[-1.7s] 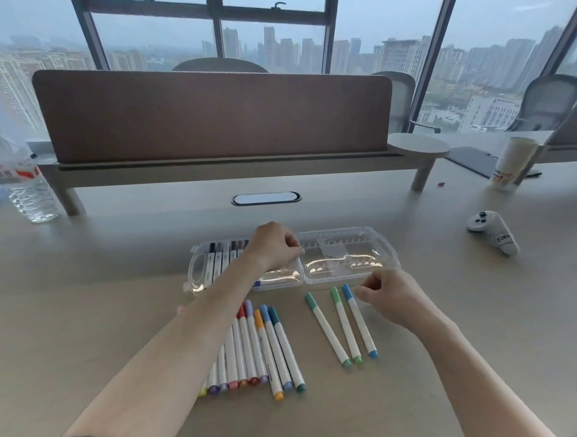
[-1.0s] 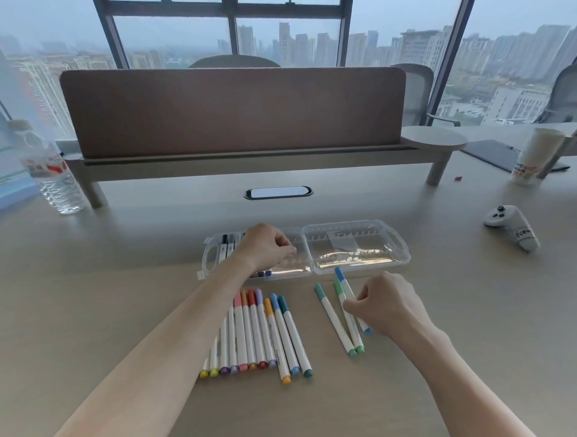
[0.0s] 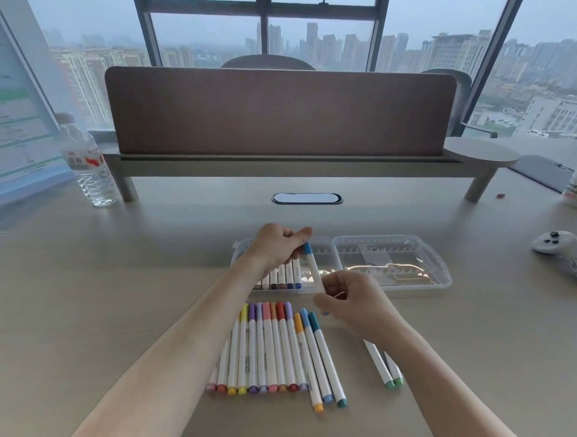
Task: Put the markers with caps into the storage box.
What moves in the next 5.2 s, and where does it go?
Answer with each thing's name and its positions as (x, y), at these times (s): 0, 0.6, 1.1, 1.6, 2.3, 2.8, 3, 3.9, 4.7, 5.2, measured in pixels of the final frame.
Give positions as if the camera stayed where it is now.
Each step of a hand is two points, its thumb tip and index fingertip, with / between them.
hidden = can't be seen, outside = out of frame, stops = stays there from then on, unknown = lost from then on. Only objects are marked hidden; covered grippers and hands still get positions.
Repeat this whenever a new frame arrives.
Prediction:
blue-capped marker: (316, 275) (307, 258) stops
light blue-capped marker: (316, 356) (316, 356) (316, 356) (316, 356) (323, 351) (323, 318) (321, 300) (311, 256) (311, 257) (316, 258)
left hand: (309, 228)/(306, 247) (302, 226)/(299, 227) (308, 241)/(298, 239) (295, 240)/(295, 237) (308, 286)/(306, 284) (309, 266)/(309, 271) (313, 259)/(311, 264) (305, 232)/(306, 228) (308, 240)/(306, 239) (303, 235)/(304, 234)
right hand: (318, 298)/(317, 295) (310, 279)/(311, 269) (299, 275)/(303, 273) (316, 280)/(315, 278) (326, 344)/(345, 354) (326, 319)/(345, 334) (323, 301)/(338, 318) (305, 273)/(316, 262) (307, 275)/(315, 276) (340, 275)/(335, 269)

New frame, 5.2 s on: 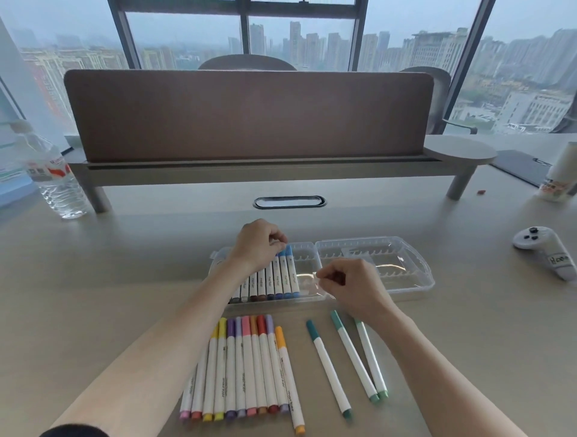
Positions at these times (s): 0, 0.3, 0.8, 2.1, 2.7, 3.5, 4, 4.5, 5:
dark teal-capped marker: (329, 369) (329, 369) (329, 367) (302, 266) stops
sea green-capped marker: (354, 356) (354, 356) (354, 356) (354, 356) (354, 356) (354, 356) (355, 357) (334, 361) (329, 315)
left hand: (283, 242)/(285, 241) (305, 272)/(300, 270) (328, 310)/(303, 320) (301, 227)/(293, 241) (301, 247)/(292, 246) (322, 281)/(315, 282) (340, 305)/(323, 318) (330, 306)/(321, 318) (314, 265)/(315, 281)
right hand: (322, 283)/(317, 278) (358, 295)/(352, 295) (355, 342)/(374, 349) (303, 278)/(308, 278) (296, 279)/(301, 279) (366, 304)/(367, 309) (358, 339)/(375, 344) (353, 342)/(363, 349) (330, 339)/(339, 348)

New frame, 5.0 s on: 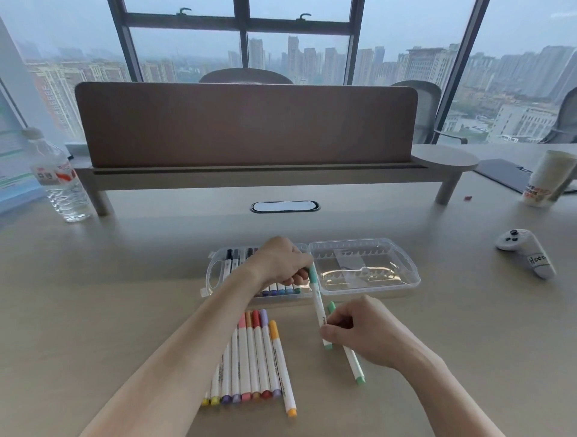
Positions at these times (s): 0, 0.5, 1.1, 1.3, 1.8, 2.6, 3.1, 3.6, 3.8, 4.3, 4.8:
sea green-capped marker: (319, 306) (305, 269) (300, 266) (301, 266) (297, 269) stops
light green-capped marker: (350, 352) (350, 352) (350, 352) (350, 352) (350, 352) (340, 306) (314, 262) (309, 267) (309, 264) (269, 273) (269, 273)
left hand: (306, 262)/(307, 277) (294, 234)/(296, 239) (299, 242)/(296, 242) (300, 245)/(295, 244) (298, 244)/(298, 244) (329, 264)/(325, 270) (309, 238)/(305, 237) (307, 245)/(302, 246) (307, 244)/(301, 245) (262, 240)/(261, 241) (214, 328)/(199, 302)
right hand: (320, 329)/(328, 338) (310, 288)/(320, 298) (298, 275)/(306, 279) (297, 273)/(310, 275) (332, 287)/(337, 287) (340, 300)/(357, 311) (315, 280)/(317, 268) (306, 273)/(305, 271) (306, 274)/(307, 274) (310, 284)/(307, 282) (330, 291)/(320, 283)

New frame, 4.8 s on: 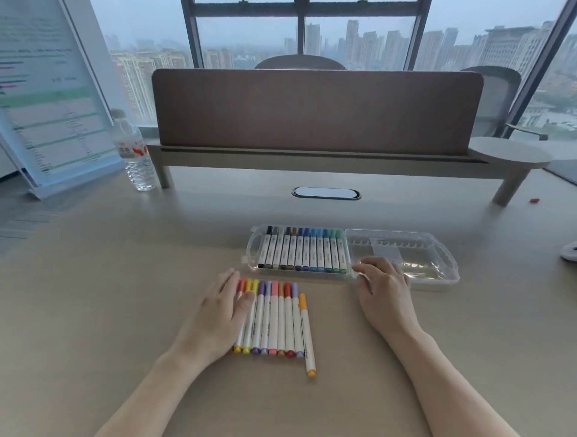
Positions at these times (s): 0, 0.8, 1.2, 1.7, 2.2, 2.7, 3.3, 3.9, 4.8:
red-capped marker: (289, 320) (293, 321) (327, 325) (357, 325) stops
red-orange-capped marker: (242, 287) (247, 291) (280, 294) (293, 300) (305, 306) stops
pink-capped marker: (239, 281) (242, 286) (273, 291) (309, 289) (298, 302) stops
lemon yellow-capped marker: (251, 317) (256, 297) (291, 300) (327, 295) (320, 310) stops
dark purple-capped marker: (260, 317) (261, 318) (299, 297) (331, 320) (327, 310) stops
lavender-capped marker: (266, 318) (270, 320) (303, 324) (337, 321) (335, 310) stops
coral pink-capped marker: (274, 319) (278, 321) (311, 324) (345, 321) (342, 312) stops
ochre brown-capped marker: (281, 319) (284, 321) (319, 325) (352, 325) (349, 317) stops
lilac-capped marker: (298, 321) (301, 322) (335, 326) (367, 327) stops
orange-capped marker: (307, 335) (311, 336) (344, 338) (376, 340) stops
clear plastic storage box: (348, 253) (324, 253) (324, 252) (307, 250) stops
left hand: (251, 292)/(239, 269) (275, 339)/(264, 286) (312, 346)/(297, 292) (342, 338)/(322, 286) (288, 263)/(287, 262) (284, 276)/(283, 270) (290, 281)/(286, 274) (310, 295)/(305, 287) (320, 305)/(309, 283)
right hand: (361, 276)/(352, 267) (369, 279)/(371, 268) (385, 285)/(378, 276) (395, 283)/(376, 272) (390, 279)/(386, 272) (389, 282)/(386, 278) (379, 294)/(380, 283) (379, 294)/(377, 285) (356, 309)/(367, 307)

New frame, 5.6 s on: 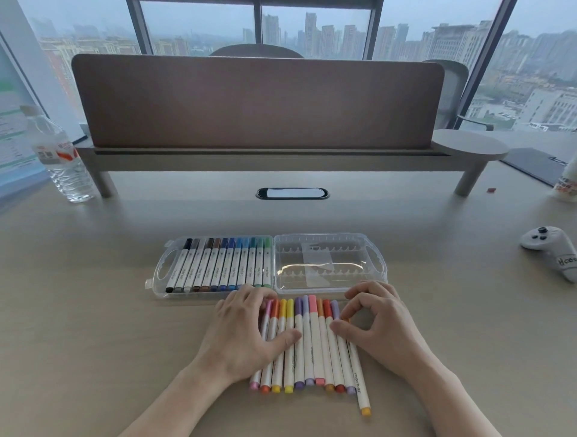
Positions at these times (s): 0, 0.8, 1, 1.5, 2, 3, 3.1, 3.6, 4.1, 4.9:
red-capped marker: (334, 346) (334, 346) (334, 346) (331, 351) (331, 349) (290, 266) (285, 259) (280, 261) stops
left hand: (302, 336)/(280, 297) (297, 335)/(276, 297) (299, 335)/(277, 295) (299, 329)/(277, 296) (357, 424)/(332, 375) (291, 289)/(288, 261) (287, 280)/(284, 255) (286, 274)/(286, 272) (284, 273)/(283, 271) (276, 308)/(270, 304)
right hand: (330, 329)/(344, 325) (330, 327)/(342, 317) (325, 326)/(326, 293) (318, 317)/(323, 301) (318, 311)/(324, 301) (293, 234)/(295, 236) (287, 227)/(288, 231) (278, 236)/(277, 239) (288, 237)/(284, 237) (336, 287)/(338, 292)

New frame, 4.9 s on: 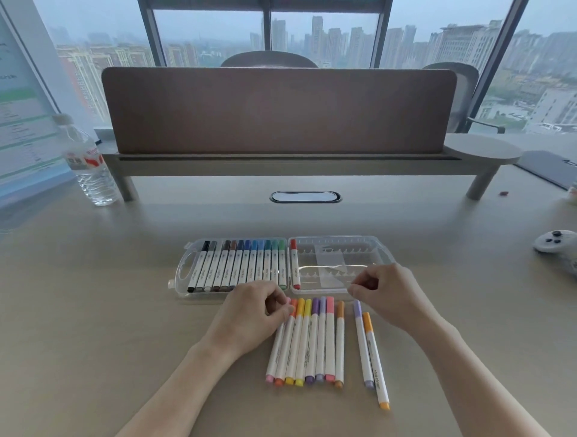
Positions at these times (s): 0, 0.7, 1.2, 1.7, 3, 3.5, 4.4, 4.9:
red-orange-capped marker: (286, 343) (289, 340) (304, 292) (308, 250) (303, 264) stops
pink-capped marker: (277, 345) (277, 345) (277, 345) (277, 345) (277, 345) (277, 345) (277, 341) (264, 342)
left hand: (295, 307)/(290, 303) (298, 304)/(288, 309) (303, 256)/(299, 277) (304, 233)/(300, 238) (286, 250)/(287, 243) (282, 290)/(275, 290) (289, 305)/(273, 314) (292, 304)/(275, 313)
right hand: (353, 287)/(354, 293) (352, 324)/(360, 331) (328, 303)/(340, 319) (304, 266)/(314, 283) (317, 275)/(317, 278) (345, 308)/(349, 315) (337, 326)/(345, 328) (345, 324)/(348, 327)

